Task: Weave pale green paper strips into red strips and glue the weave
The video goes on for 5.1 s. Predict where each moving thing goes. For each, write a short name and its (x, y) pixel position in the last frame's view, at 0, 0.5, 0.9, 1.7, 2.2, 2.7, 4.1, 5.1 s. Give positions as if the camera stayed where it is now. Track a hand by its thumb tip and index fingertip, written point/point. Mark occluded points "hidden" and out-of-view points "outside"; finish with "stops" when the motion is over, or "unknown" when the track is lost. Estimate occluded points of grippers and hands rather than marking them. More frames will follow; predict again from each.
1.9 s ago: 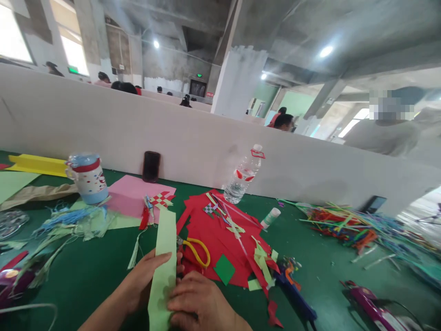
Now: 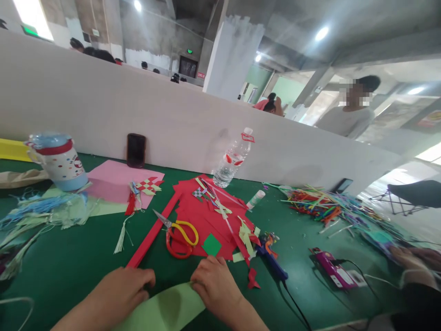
pale green paper strip: (164, 310) (169, 307) (168, 311) (169, 312) (171, 314) (171, 316) (173, 325) (182, 286)
left hand: (142, 292)/(152, 295) (140, 304)/(153, 298) (141, 297)/(152, 299) (105, 318)/(135, 315) (140, 309)/(133, 316) (141, 305)/(140, 314) outside (141, 317)/(153, 307)
right hand: (193, 283)/(193, 287) (198, 286)/(195, 284) (197, 284)/(193, 288) (213, 288)/(201, 290) (204, 292)/(202, 296) (207, 295)/(204, 295) (227, 328)/(208, 322) (215, 265)/(217, 265)

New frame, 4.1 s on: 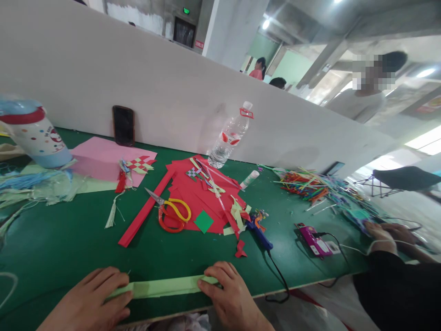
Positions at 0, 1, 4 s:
pale green paper strip: (165, 287) (174, 255) (170, 187)
left hand: (127, 297)/(131, 296) (135, 281)/(147, 273) (161, 204)/(168, 211)
right hand: (215, 288)/(198, 284) (206, 238)/(208, 238) (170, 169)/(171, 176)

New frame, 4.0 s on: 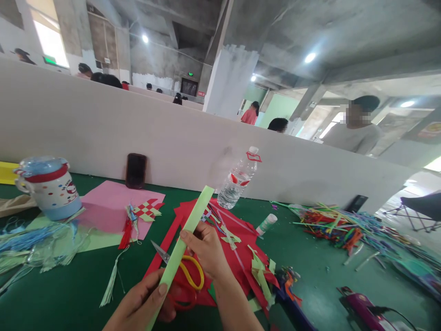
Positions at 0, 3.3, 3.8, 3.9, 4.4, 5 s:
pale green paper strip: (179, 251) (178, 271) (167, 269) (168, 269) (165, 271) (161, 275)
right hand: (180, 231)/(180, 235) (182, 237)/(186, 241) (179, 241)/(176, 247) (176, 242)/(178, 247) (172, 238)/(175, 246) (155, 268)/(160, 268)

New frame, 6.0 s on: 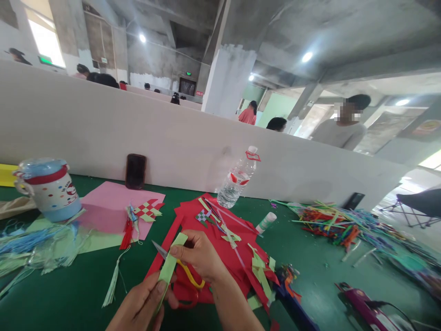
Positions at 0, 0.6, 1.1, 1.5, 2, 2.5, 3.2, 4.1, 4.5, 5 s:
pale green paper strip: (166, 275) (162, 282) (156, 282) (172, 275) (180, 271) (171, 258) (182, 256) (176, 246) (188, 243) (198, 238)
left hand: (168, 277)/(171, 300) (168, 280)/(173, 298) (165, 272)/(168, 287) (172, 278)/(173, 304) (174, 282)/(173, 311) (166, 273)/(169, 291) (171, 277)/(171, 302) (167, 274)/(166, 296) (170, 281)/(168, 307) (171, 283)/(166, 310)
right hand: (169, 251)/(174, 252) (164, 246)/(172, 253) (154, 259)/(164, 266) (184, 231)/(191, 240) (201, 219)/(206, 229) (160, 264)/(154, 263) (183, 241)/(188, 249) (163, 266)/(163, 267) (179, 243)/(182, 250) (192, 229)/(196, 239)

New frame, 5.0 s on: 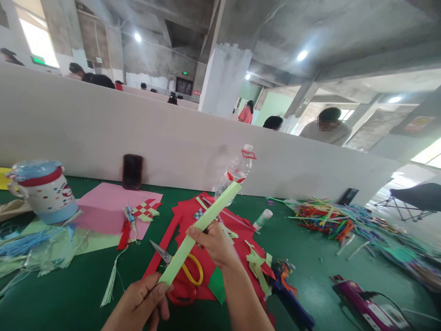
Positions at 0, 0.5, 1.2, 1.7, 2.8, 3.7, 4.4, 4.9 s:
pale green paper strip: (195, 235) (171, 246) (180, 242) (172, 259) (173, 268) (164, 268) (162, 273) (154, 271)
left hand: (168, 280)/(163, 307) (163, 277)/(171, 294) (169, 280)/(174, 295) unknown
right hand: (188, 227)/(193, 237) (161, 253)/(159, 257) (178, 235)/(160, 249) (173, 237)/(156, 250) (182, 225)/(169, 236) (174, 235)/(164, 244) (172, 233)/(167, 238) (153, 267)/(160, 267)

